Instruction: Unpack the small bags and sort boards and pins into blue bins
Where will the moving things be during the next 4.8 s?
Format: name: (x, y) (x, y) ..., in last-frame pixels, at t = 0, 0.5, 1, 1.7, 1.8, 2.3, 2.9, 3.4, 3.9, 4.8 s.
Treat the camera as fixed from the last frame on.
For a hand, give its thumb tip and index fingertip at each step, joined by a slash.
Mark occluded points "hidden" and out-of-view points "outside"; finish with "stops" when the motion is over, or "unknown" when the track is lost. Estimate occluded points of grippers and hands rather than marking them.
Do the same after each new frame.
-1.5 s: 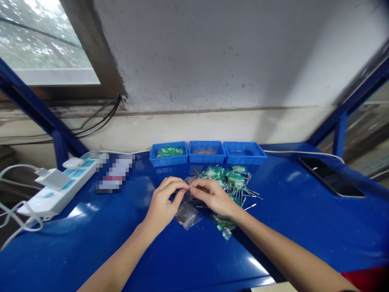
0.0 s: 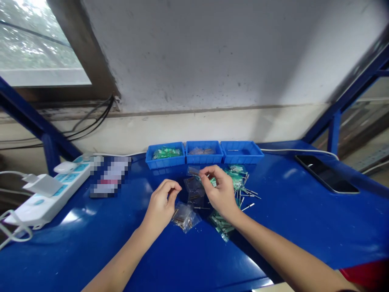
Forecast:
small clear bag of pins: (194, 173) (185, 186) (183, 185) (213, 147) (252, 127) hidden hidden hidden hidden hidden
thin metal pin: (202, 208) (202, 208) (202, 208) (202, 208) (202, 208) (196, 200) (189, 189) (242, 138) hidden hidden
left hand: (175, 189)/(179, 193) (176, 185)/(179, 184) (178, 186)/(186, 193) (190, 202)/(194, 190) (195, 208)/(197, 197) (188, 197)/(190, 198) (183, 192)/(184, 194) (183, 193)/(189, 196) (188, 198)/(191, 203) (192, 200)/(193, 199)
right hand: (203, 175)/(200, 176) (195, 190)/(184, 191) (191, 189)/(184, 188) (219, 153)/(218, 153) (238, 136)/(241, 132) (193, 190)/(189, 186) (193, 189)/(192, 189) (246, 147)/(245, 148) (210, 149)/(216, 145) (232, 162)/(229, 161)

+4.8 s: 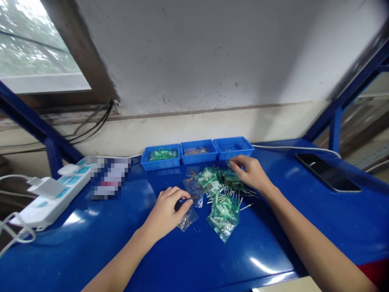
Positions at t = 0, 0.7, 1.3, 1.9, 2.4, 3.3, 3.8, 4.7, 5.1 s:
small bag of green boards: (232, 175) (193, 196) (196, 184) (182, 207) (189, 203) (191, 203) (196, 187) (163, 155) (163, 155)
left hand: (191, 201)/(192, 200) (182, 189)/(186, 190) (186, 199)/(193, 198) (182, 192)/(175, 203) (189, 206)/(184, 208) (185, 202)/(187, 199) (187, 201)/(193, 199) (180, 187)/(187, 179) (187, 187)/(186, 185)
right hand: (231, 162)/(228, 162) (201, 204)/(190, 206) (199, 191)/(198, 201) (198, 213)/(185, 206) (199, 206)/(193, 192) (203, 207)/(194, 207) (205, 197)/(200, 194) (214, 179)/(211, 179) (207, 187)/(204, 186)

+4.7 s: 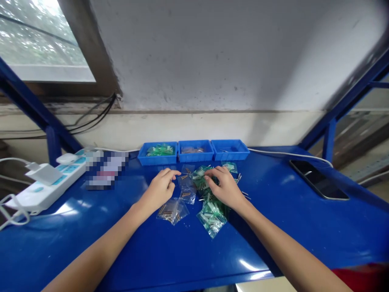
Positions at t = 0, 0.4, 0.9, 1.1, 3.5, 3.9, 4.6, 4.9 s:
small clear bag of pins: hidden hidden hidden hidden hidden (175, 206) (191, 182) (183, 183)
left hand: (173, 182)/(181, 176) (180, 183)/(179, 181) (181, 188)/(188, 191) (184, 182)/(189, 184) unknown
right hand: (206, 177)/(204, 177) (199, 184)/(196, 183) (195, 185)/(194, 187) (198, 190)/(192, 191) (174, 215)/(171, 196) (175, 207)/(170, 199) (193, 184)/(192, 176) (188, 195)/(181, 193)

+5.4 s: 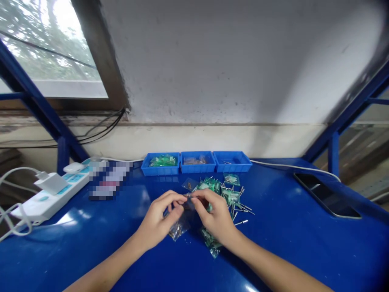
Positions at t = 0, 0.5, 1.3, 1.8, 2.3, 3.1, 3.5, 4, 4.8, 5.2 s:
small clear bag of pins: (189, 197) (188, 198) (192, 159) hidden hidden hidden hidden hidden hidden hidden
small clear bag of pins: hidden hidden (184, 209) (177, 208) (184, 198) (203, 167) (192, 160) hidden hidden hidden
small clear bag of pins: hidden hidden hidden hidden hidden (184, 212) (182, 208) (176, 200) (182, 199) (206, 173)
left hand: (181, 203)/(187, 202) (178, 209)/(184, 210) (169, 199)/(166, 203) (173, 208)/(180, 213) (170, 194)/(179, 205) (175, 225)/(178, 210) (172, 208)/(166, 210) (173, 208)/(177, 210) (171, 203)/(176, 205) (180, 214)/(179, 206)
right hand: (194, 201)/(189, 201) (188, 201)/(186, 207) (196, 177)/(195, 175) (180, 206)/(181, 197) (193, 196)/(190, 197) (212, 170)/(210, 172) (203, 169)/(202, 166) (184, 196)/(183, 201) (187, 192)/(182, 206) (213, 173)/(208, 172)

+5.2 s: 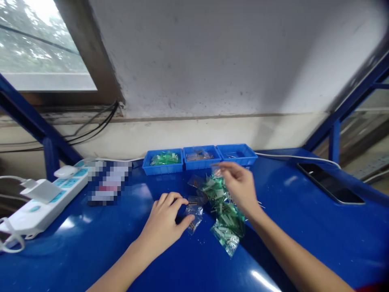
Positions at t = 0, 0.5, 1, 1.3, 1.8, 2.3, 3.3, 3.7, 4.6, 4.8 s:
small clear bag of pins: (194, 217) (185, 208) (179, 193) (185, 192) (183, 193) (246, 143) hidden hidden hidden hidden
small clear bag of pins: (195, 202) (195, 202) hidden hidden hidden (190, 200) (185, 189) (179, 194) (182, 187) (184, 192)
left hand: (190, 213)/(188, 204) (178, 210)/(181, 197) (174, 196)/(174, 199) (181, 203)/(183, 202) (177, 195)/(180, 196) (188, 202)/(184, 195) (177, 200)/(184, 203) (173, 187)/(178, 196) (177, 192)/(178, 192) (175, 196)/(181, 198)
right hand: (224, 169)/(219, 167) (213, 166)/(211, 160) (187, 193)/(185, 198) (190, 191)/(189, 197) (191, 192)/(186, 198) (252, 148)/(251, 153) (188, 188)/(194, 198) (188, 200)/(183, 202) (190, 199)/(182, 197) (190, 187)/(188, 201)

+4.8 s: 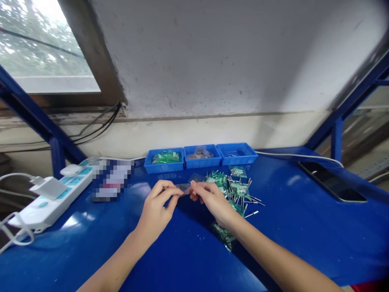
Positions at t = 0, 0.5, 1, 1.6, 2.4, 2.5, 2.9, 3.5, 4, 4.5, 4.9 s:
small clear bag of pins: (184, 189) (222, 155) (201, 152) hidden hidden hidden hidden hidden hidden hidden hidden
small clear bag of pins: (195, 180) (195, 180) (195, 180) (199, 179) (191, 187) (194, 181) (198, 177) (188, 183) (193, 185) (188, 187) (191, 195)
left hand: (175, 193)/(181, 194) (182, 197)/(185, 189) (193, 181)/(187, 177) (188, 182)/(191, 184) (190, 183)/(189, 176) (186, 180)/(186, 178) (192, 187)/(195, 187) (184, 174)/(188, 186) (187, 191)/(191, 191) (184, 185)/(184, 190) (178, 189)/(185, 190)
right hand: (190, 184)/(188, 198) (229, 161)/(228, 164) (210, 169)/(212, 160) (202, 171)/(200, 184) (201, 182)/(197, 183) (201, 177)/(199, 188) (199, 179)/(198, 185) (201, 186)/(191, 185) (195, 181)/(194, 196) (198, 191)/(190, 187) (194, 182)/(196, 193)

